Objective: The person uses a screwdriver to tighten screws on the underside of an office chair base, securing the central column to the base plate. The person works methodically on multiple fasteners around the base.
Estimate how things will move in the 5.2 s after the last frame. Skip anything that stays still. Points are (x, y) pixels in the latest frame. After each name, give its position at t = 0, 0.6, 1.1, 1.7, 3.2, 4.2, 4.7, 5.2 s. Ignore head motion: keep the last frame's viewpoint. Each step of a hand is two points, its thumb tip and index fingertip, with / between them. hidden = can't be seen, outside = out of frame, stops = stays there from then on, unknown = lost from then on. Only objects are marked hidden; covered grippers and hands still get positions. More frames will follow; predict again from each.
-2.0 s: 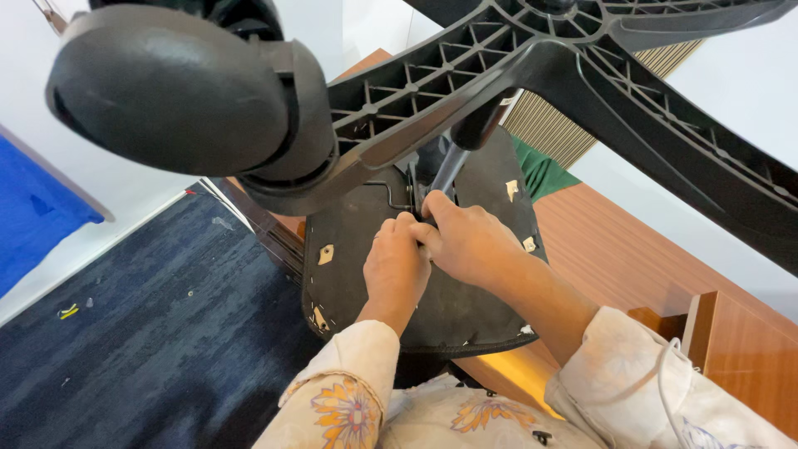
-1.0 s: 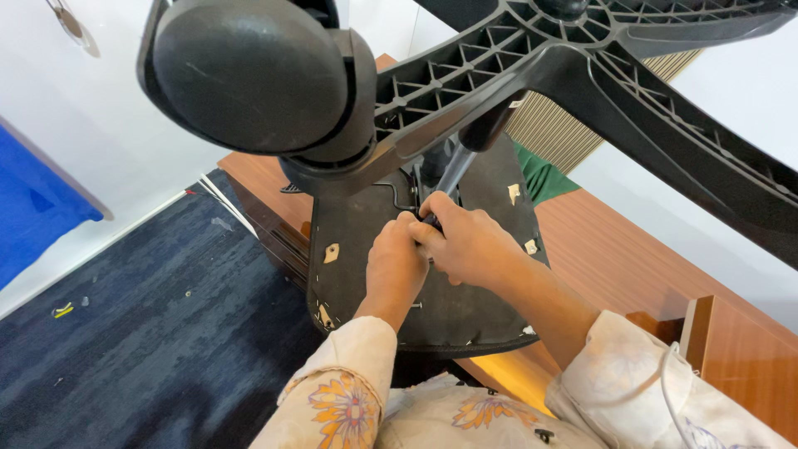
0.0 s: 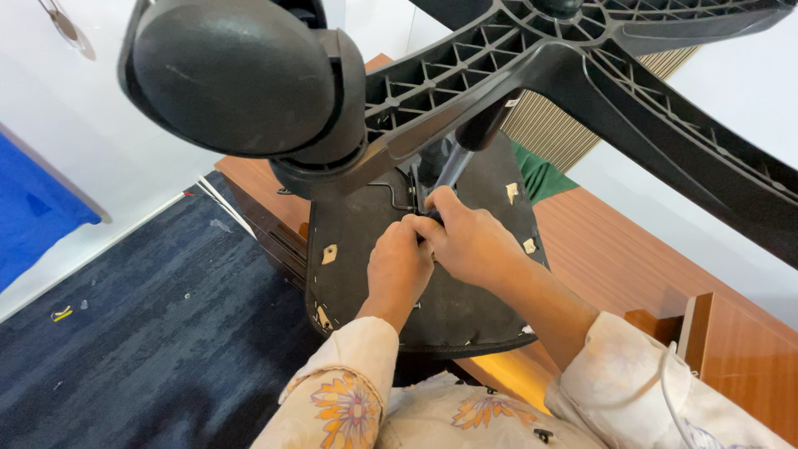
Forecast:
right hand: (421, 226)/(436, 210) (432, 222)/(441, 209) (431, 224)/(445, 206) (409, 227)/(416, 205) (419, 222)/(436, 212) (430, 223)/(438, 204) (417, 232)/(419, 213) (416, 238)/(428, 228)

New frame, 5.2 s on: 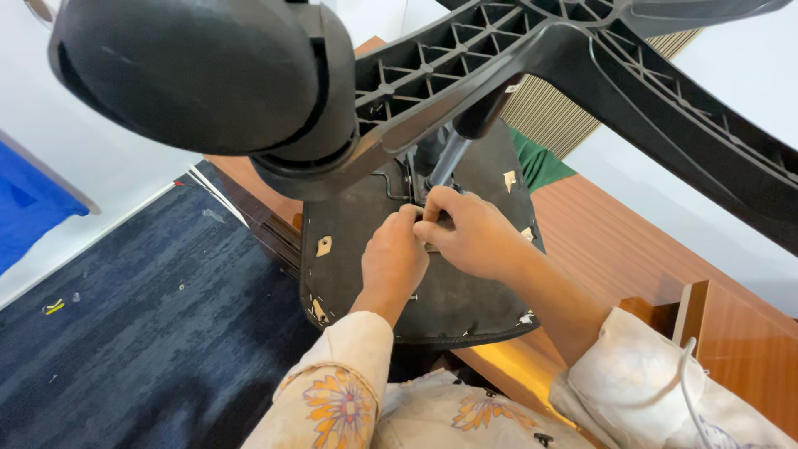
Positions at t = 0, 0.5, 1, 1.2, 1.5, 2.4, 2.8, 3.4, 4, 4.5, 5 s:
left hand: (424, 231)/(421, 217) (438, 233)/(430, 210) (439, 236)/(426, 217) (439, 234)/(426, 222) (436, 231)/(426, 221) (429, 236)/(422, 228) (443, 241)/(420, 229) (440, 240)/(420, 225) (438, 240)/(423, 231) (449, 241)/(431, 227) (449, 236)/(440, 218)
right hand: (416, 229)/(428, 218) (437, 217)/(434, 210) (425, 215)/(442, 202) (431, 215)/(445, 189) (429, 203)/(450, 198) (428, 219)/(440, 193) (433, 219)/(452, 208) (430, 227)/(449, 220) (429, 242)/(446, 233) (430, 215)/(443, 200) (452, 234)/(452, 225)

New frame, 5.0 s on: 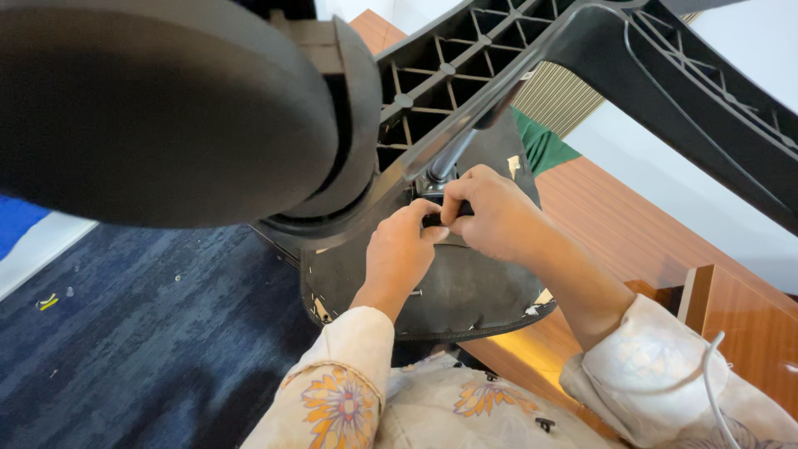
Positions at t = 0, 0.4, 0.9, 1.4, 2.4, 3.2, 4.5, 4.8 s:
black-handled screwdriver: (443, 213) (441, 210) (434, 203) (431, 206) (437, 202) (436, 208) (435, 204) (431, 202)
left hand: (446, 229)/(437, 211) (445, 226)/(430, 210) (435, 231)/(414, 216) (432, 232)/(419, 219) (433, 223)/(430, 200) (432, 227)/(422, 212) stops
right hand: (449, 228)/(449, 218) (442, 201)/(463, 191) (431, 208)/(454, 190) (422, 218)/(427, 195) (438, 204)/(437, 190) (430, 218)/(431, 211) (425, 214)/(425, 191) (422, 198)/(438, 182)

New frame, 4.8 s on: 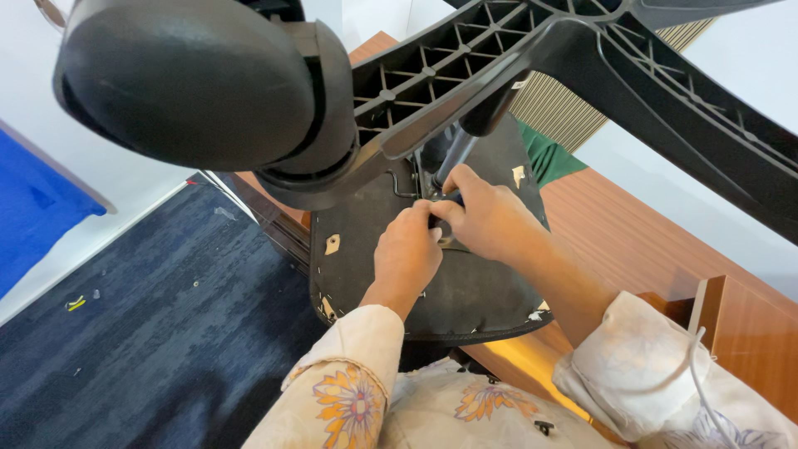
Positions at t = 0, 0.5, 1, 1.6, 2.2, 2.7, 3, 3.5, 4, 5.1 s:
right hand: (433, 203)/(449, 188) (440, 207)/(455, 196) (429, 206)/(449, 191) (431, 205)/(450, 195) (430, 216)/(438, 213) (428, 212)/(441, 196) (442, 218)/(437, 204) (437, 217)/(432, 194) (439, 220)/(430, 211) (429, 219)/(419, 206)

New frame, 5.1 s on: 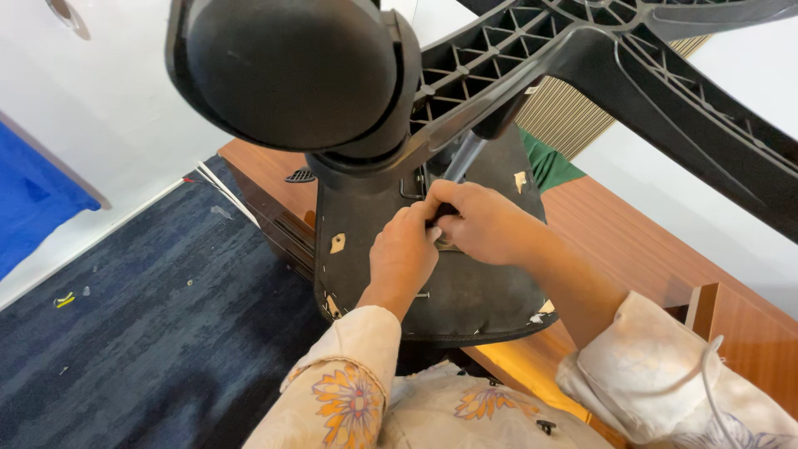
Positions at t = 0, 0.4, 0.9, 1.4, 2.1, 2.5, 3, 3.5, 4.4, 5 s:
left hand: (437, 231)/(431, 216) (439, 228)/(428, 206) (438, 233)/(421, 216) (435, 225)/(422, 218) (434, 231)/(416, 221) (438, 228)/(421, 218) (445, 229)/(432, 198) (434, 228)/(426, 218) stops
right hand: (431, 220)/(421, 207) (436, 213)/(430, 197) (439, 202)/(446, 193) (421, 206)/(438, 187) (427, 217)/(441, 203) (434, 214)/(448, 195) (439, 206)/(441, 191) (425, 205)/(431, 190) (424, 214)/(443, 205) (421, 214)/(442, 196)

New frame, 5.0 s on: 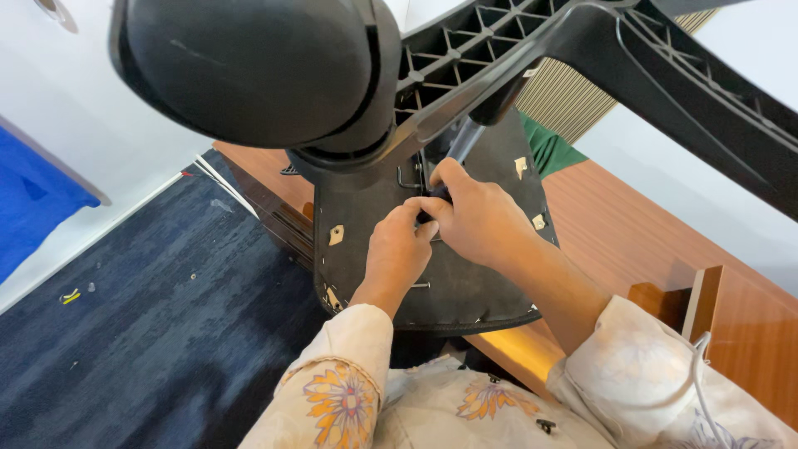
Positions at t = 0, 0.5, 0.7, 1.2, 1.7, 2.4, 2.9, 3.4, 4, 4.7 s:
left hand: (435, 223)/(427, 207) (426, 220)/(419, 215) (436, 224)/(425, 207) (444, 215)/(427, 207) (435, 222)/(422, 206) (413, 251)/(406, 222) (410, 253)/(399, 221) (406, 257)/(397, 223) (401, 257)/(397, 225) (399, 258)/(394, 226)
right hand: (423, 204)/(443, 185) (413, 206)/(432, 183) (429, 207)/(447, 186) (439, 200)/(454, 185) (435, 206)/(450, 181) (433, 196)/(426, 172) (429, 201)/(436, 197) (435, 208)/(435, 168) (422, 203)/(413, 171) (414, 213)/(414, 192)

